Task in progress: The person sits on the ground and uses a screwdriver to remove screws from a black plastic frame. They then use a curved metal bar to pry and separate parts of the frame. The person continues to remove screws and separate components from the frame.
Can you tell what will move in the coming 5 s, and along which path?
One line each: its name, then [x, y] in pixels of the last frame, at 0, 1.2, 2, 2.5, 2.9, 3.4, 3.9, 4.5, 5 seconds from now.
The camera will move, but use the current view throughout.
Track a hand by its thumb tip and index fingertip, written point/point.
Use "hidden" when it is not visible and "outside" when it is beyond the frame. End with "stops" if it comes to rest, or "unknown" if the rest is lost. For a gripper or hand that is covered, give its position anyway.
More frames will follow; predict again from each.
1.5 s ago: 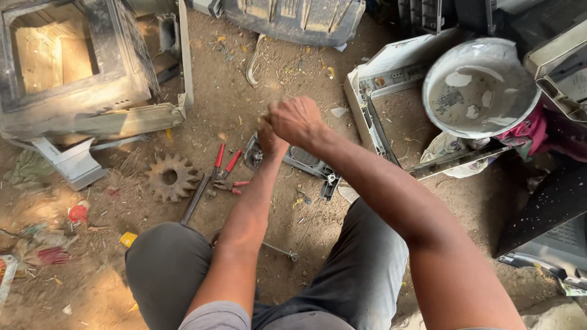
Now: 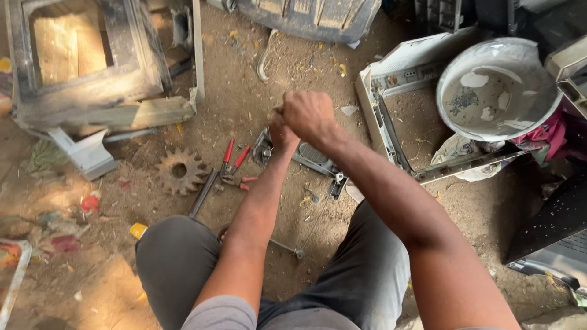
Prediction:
screwdriver with red and dark handle: hidden [287, 112] [291, 122] [291, 132] [291, 126] [291, 122] [304, 125] [311, 167] [323, 167]
left hand: [302, 115]/[290, 111] [298, 119]/[291, 122] [291, 132]/[289, 129] [291, 132]/[284, 139] [285, 138]/[281, 141] [287, 138]/[279, 140] [287, 154]/[289, 151] [274, 153]/[273, 152] [275, 147]/[270, 154]
right hand: [278, 111]/[296, 115] [288, 122]/[302, 121] [294, 123]/[302, 114] [285, 139]/[285, 110] [282, 132]/[286, 97] [284, 128]/[288, 92] [297, 120]/[296, 99] [304, 167]/[309, 165] [315, 167]/[320, 167]

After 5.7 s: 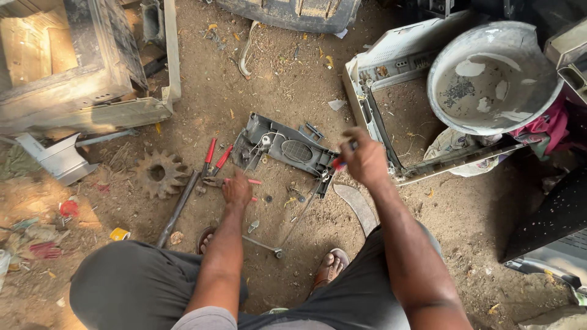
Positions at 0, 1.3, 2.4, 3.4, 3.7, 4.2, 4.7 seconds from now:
screwdriver with red and dark handle: [341, 160] [301, 177] hidden hidden hidden hidden hidden
black rectangular plastic frame: [46, 48] [46, 48] [46, 48] [46, 48] [35, 41] [28, 21] [29, 30]
narrow gray plastic panel: [290, 148] [290, 148] outside hidden hidden hidden hidden
thin bent metal band: [277, 252] [22, 293] stops
left hand: [245, 177]/[242, 175] [196, 136]/[194, 135] [551, 246]/[559, 239] [178, 131]/[168, 125] [148, 82]/[124, 75] [102, 34]/[88, 18] outside
right hand: [342, 139]/[345, 131] [299, 162]/[298, 158] [285, 231]/[283, 228] [284, 213]/[290, 202] [285, 217]/[291, 206] [284, 218]/[291, 206] [280, 202]/[285, 192]

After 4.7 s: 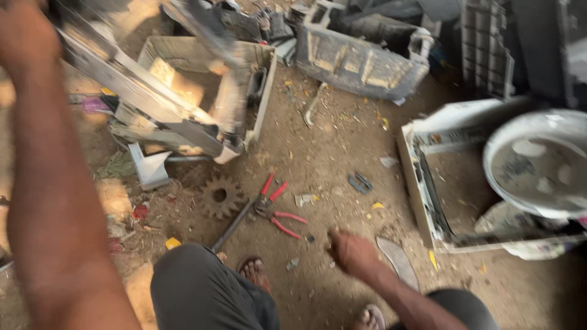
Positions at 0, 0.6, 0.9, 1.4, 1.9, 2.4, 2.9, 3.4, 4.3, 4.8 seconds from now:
screwdriver with red and dark handle: hidden [451, 215] [396, 242] [367, 238] [361, 236] [358, 234] [354, 232] [350, 240] [362, 224] [362, 225]
black rectangular plastic frame: [151, 69] [344, 198] [344, 188] [364, 201] stops
left hand: [35, 13]/[27, 5] [299, 235]/[291, 231] [323, 252]/[318, 255] [354, 241]/[355, 226] [354, 240]/[350, 233] [337, 230]/[333, 232] [346, 236]/[347, 238] [351, 226]/[354, 231] [376, 221]/[369, 216] [379, 219]/[369, 212]
right hand: [326, 247]/[333, 237] [472, 212]/[474, 208] [406, 232]/[406, 227] [373, 235]/[376, 227] [362, 241]/[365, 231] [339, 233]/[350, 225] [359, 233]/[354, 233] [344, 236]/[346, 234] [364, 224]/[378, 222] [352, 233]/[361, 220]

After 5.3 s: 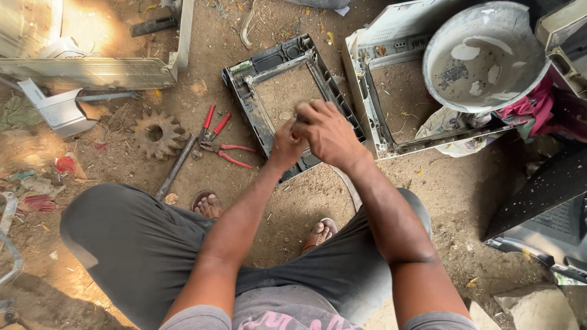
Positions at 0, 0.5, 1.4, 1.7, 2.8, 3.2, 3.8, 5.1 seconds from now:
screwdriver with red and dark handle: [296, 133] [294, 133] [298, 134] [304, 128] [296, 136] [317, 118] [364, 96] [346, 113]
small dark plastic clip: [307, 111] [307, 111] [307, 111] [307, 111] [307, 111] [307, 111] [307, 111] [298, 119]
left hand: [312, 132]/[304, 131] [303, 127]/[300, 129] [309, 137]/[307, 133] [307, 130]/[300, 125] [303, 142]/[294, 142] [299, 146]/[297, 144] [298, 144]/[300, 128] [294, 123]/[295, 111]
right hand: [291, 131]/[292, 131] [291, 136]/[283, 137] [298, 131]/[300, 115] [297, 128]/[296, 107] [298, 132]/[291, 108] [319, 116]/[327, 96] [366, 88]/[377, 76] [347, 109]/[350, 98]

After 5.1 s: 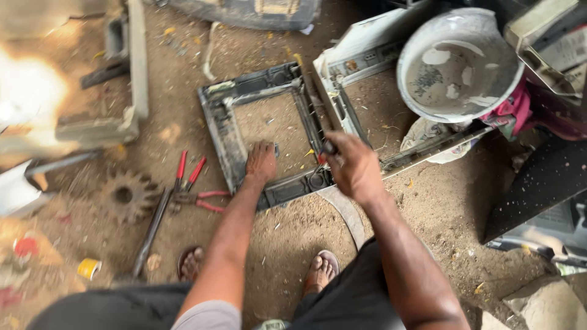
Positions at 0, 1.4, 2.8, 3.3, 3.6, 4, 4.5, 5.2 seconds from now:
screwdriver with red and dark handle: [325, 154] hidden [337, 147] [339, 143] [339, 143] [340, 142] [321, 157] [299, 176]
black rectangular plastic frame: [268, 134] [268, 134] [268, 134] [268, 134] [268, 134] [268, 134] [249, 122] [239, 142]
left hand: [270, 151]/[269, 138] [220, 172]/[213, 172] [279, 146]/[276, 129] [330, 151]/[331, 148] [331, 151]/[331, 146] [330, 152]/[326, 148] [313, 168]/[309, 167] [310, 183]/[301, 178]
right hand: [326, 150]/[327, 138] [286, 175]/[284, 159] [337, 146]/[351, 139] [336, 146]/[349, 138] [335, 146]/[349, 136] [336, 142]/[355, 137] [320, 160]/[333, 156] [291, 169]/[281, 170]

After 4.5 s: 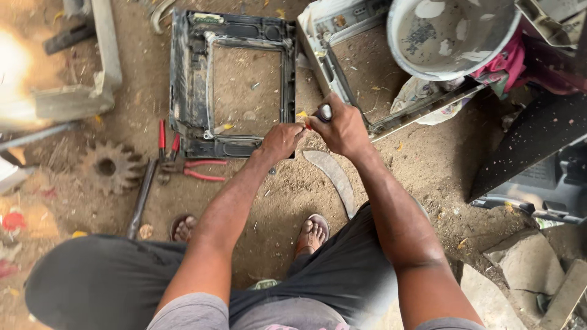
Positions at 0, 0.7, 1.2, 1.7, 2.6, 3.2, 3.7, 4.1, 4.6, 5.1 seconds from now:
screwdriver with red and dark handle: [312, 121] [289, 139] [291, 135] [293, 132] [287, 118] [290, 114] [287, 118] [287, 125] [288, 133] [292, 124]
black rectangular plastic frame: [237, 86] [229, 102] [221, 106] stops
left hand: [305, 134]/[301, 134] [302, 149]/[292, 144] [309, 135]/[300, 129] [310, 132]/[298, 133] [297, 113]/[291, 123] [297, 115]/[288, 117] [300, 116]/[293, 119] [298, 114]/[295, 116] [301, 132]/[302, 128] [298, 128]/[291, 116]
right hand: [309, 120]/[323, 116] [278, 128]/[269, 129] [288, 145]/[294, 143] [284, 113]/[284, 123] [287, 128]/[292, 111] [288, 116]/[298, 107] [283, 118]/[285, 121] [279, 121]/[278, 121] [287, 136]/[282, 120] [288, 117]/[285, 104]

